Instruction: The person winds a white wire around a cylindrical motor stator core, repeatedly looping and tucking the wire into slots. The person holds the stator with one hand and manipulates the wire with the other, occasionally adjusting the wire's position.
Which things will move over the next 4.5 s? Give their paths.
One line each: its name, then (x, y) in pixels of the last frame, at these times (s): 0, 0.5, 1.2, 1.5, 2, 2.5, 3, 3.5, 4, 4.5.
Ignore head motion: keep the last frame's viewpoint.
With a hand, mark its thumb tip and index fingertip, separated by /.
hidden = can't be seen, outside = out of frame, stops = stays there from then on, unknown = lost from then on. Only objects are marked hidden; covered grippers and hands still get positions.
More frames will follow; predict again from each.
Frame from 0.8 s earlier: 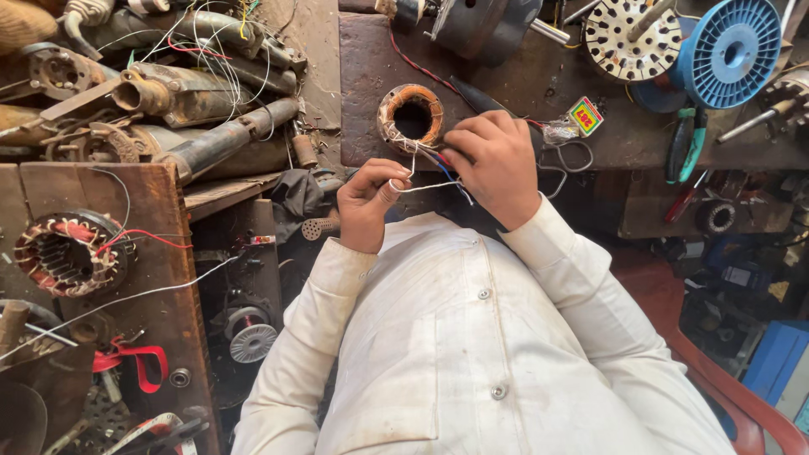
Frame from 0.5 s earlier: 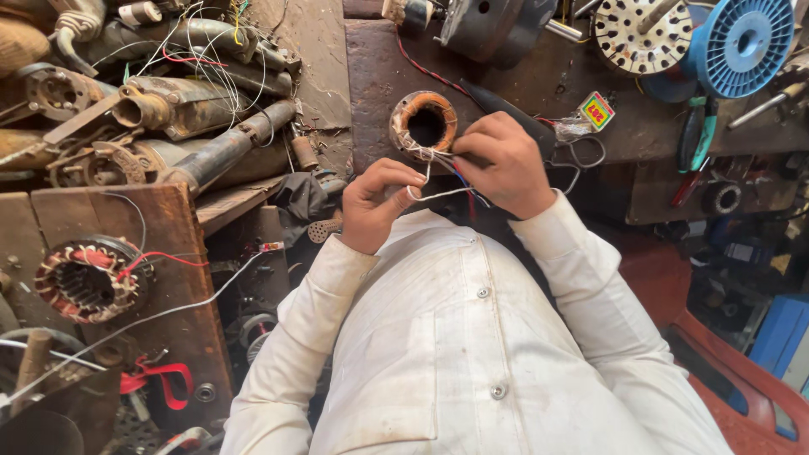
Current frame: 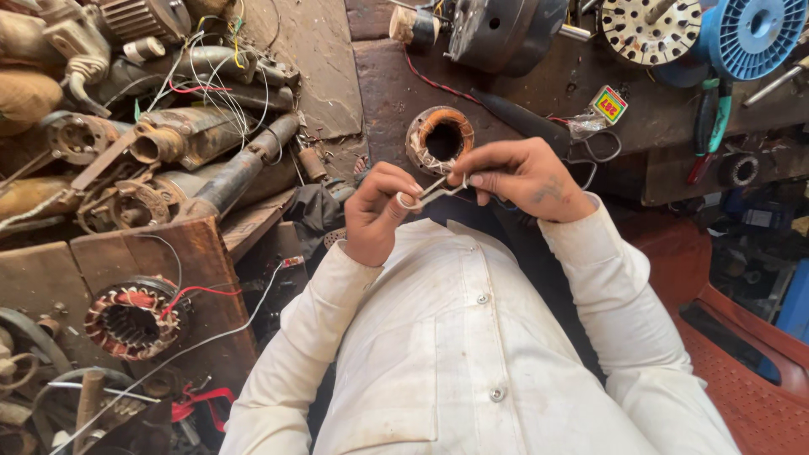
white binding wire: (436, 193) (441, 203) (605, 149) (494, 186) (479, 180) (480, 168) (494, 168) (488, 167) (497, 164) (478, 175)
small copper-wound motor stator: (441, 139) (458, 149) (474, 148) (482, 156) (473, 153) (474, 146) (478, 147) (478, 147) (466, 141) (469, 139)
left hand: (410, 199)/(415, 194) (449, 216)/(437, 207) (696, 196)/(727, 157) (501, 189)/(488, 170) (467, 177)/(460, 181) (466, 178)/(466, 175) (465, 185)/(464, 190) (465, 178)/(457, 185) (471, 175)/(468, 154) (464, 175)/(474, 145)
right hand: (475, 180)/(459, 170) (483, 200)/(478, 196) (510, 170)/(519, 159) (509, 178)/(516, 173) (493, 198)/(498, 189) (492, 160)/(475, 143) (505, 103)/(486, 99) (509, 82)/(488, 74) (497, 195)/(500, 188) (490, 209)/(480, 195)

